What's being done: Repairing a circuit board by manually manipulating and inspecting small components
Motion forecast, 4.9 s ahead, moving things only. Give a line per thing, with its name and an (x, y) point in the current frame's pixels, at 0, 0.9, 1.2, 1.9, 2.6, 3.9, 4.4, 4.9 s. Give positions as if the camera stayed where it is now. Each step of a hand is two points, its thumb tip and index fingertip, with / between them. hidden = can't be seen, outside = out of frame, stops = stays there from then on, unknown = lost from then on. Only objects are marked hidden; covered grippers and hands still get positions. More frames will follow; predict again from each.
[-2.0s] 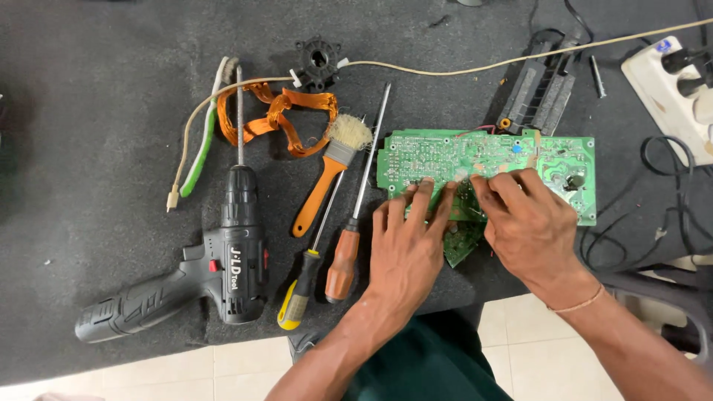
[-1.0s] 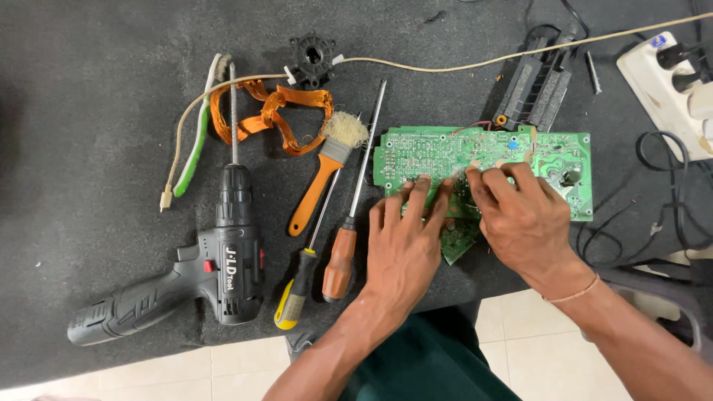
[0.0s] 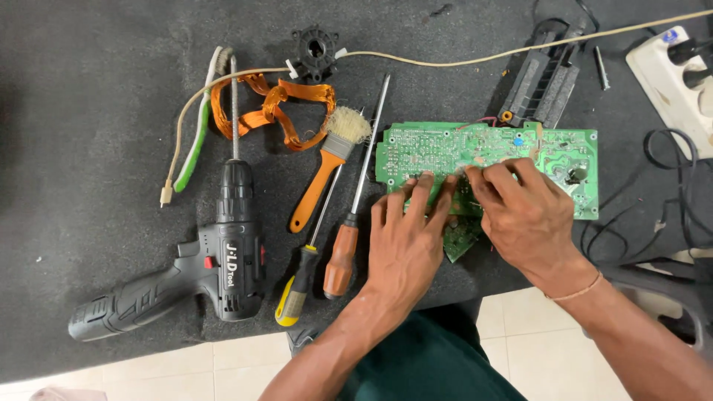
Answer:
large green circuit board: (488, 169) (492, 171) (495, 164) (509, 159) (520, 167) (526, 168) (531, 168) (533, 165)
small yellow utility knife: hidden (513, 164) (549, 187) (517, 213) (492, 243) hidden hidden hidden
left hand: (446, 214)/(453, 182) (453, 216)/(455, 181) (455, 214)/(454, 177) (476, 219)/(469, 185) (474, 236)/(474, 202) (459, 205)/(452, 211) (480, 191)/(467, 193) (469, 197)/(482, 183)
right hand: (494, 182)/(478, 178) (533, 175)/(518, 165) (536, 186)/(545, 166) (513, 215)/(512, 199) (502, 259)/(492, 200) (519, 231)/(501, 209) (523, 223)/(501, 208) (518, 222)/(502, 206)

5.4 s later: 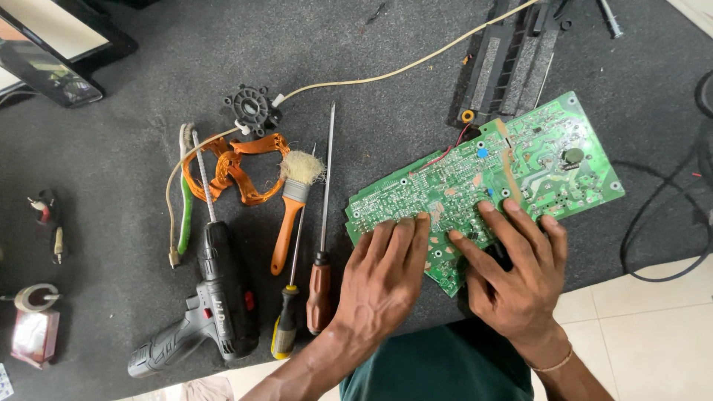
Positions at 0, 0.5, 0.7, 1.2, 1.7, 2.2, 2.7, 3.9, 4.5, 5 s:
left hand: (416, 240)/(420, 211) (414, 236)/(422, 208) (407, 231)/(419, 209) (414, 229)/(420, 213) (408, 230)/(418, 214) (416, 228)/(423, 214) (423, 222)/(418, 225) (422, 229)/(426, 216) (417, 227)/(418, 226) (423, 223)/(420, 224)
right hand: (474, 249)/(452, 235) (461, 250)/(446, 222) (451, 254)/(446, 222) (452, 253)/(447, 220) (445, 258)/(447, 223) (433, 267)/(446, 225) stops

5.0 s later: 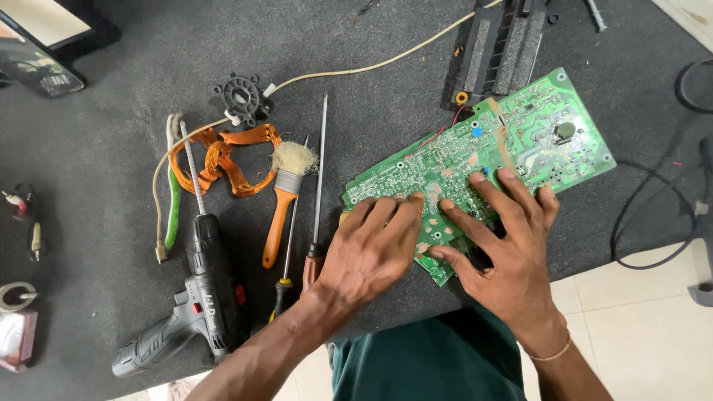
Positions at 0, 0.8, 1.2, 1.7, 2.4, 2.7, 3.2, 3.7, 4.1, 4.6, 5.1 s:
left hand: (419, 203)/(416, 205) (420, 204)/(420, 196) (419, 207)/(421, 194) (416, 215)/(423, 198) (422, 208)/(423, 193) (418, 212)/(422, 196) (419, 214)/(421, 197) (417, 211)/(423, 193) (427, 216)/(423, 202) (421, 216)/(425, 197) (418, 215)/(425, 201)

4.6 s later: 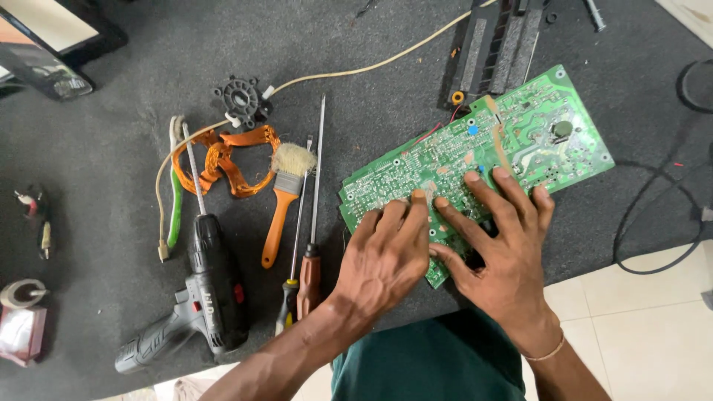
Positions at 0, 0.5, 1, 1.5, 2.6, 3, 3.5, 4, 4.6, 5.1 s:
small yellow utility knife: hidden hidden hidden hidden hidden (348, 222) (345, 202) (345, 211) (344, 210) (345, 204)
left hand: (415, 217)/(419, 197) (413, 216)/(420, 201) (413, 210)/(420, 190) (417, 217)/(421, 192) (409, 217)/(424, 191) (411, 213)/(424, 193) (413, 200)/(420, 190) stops

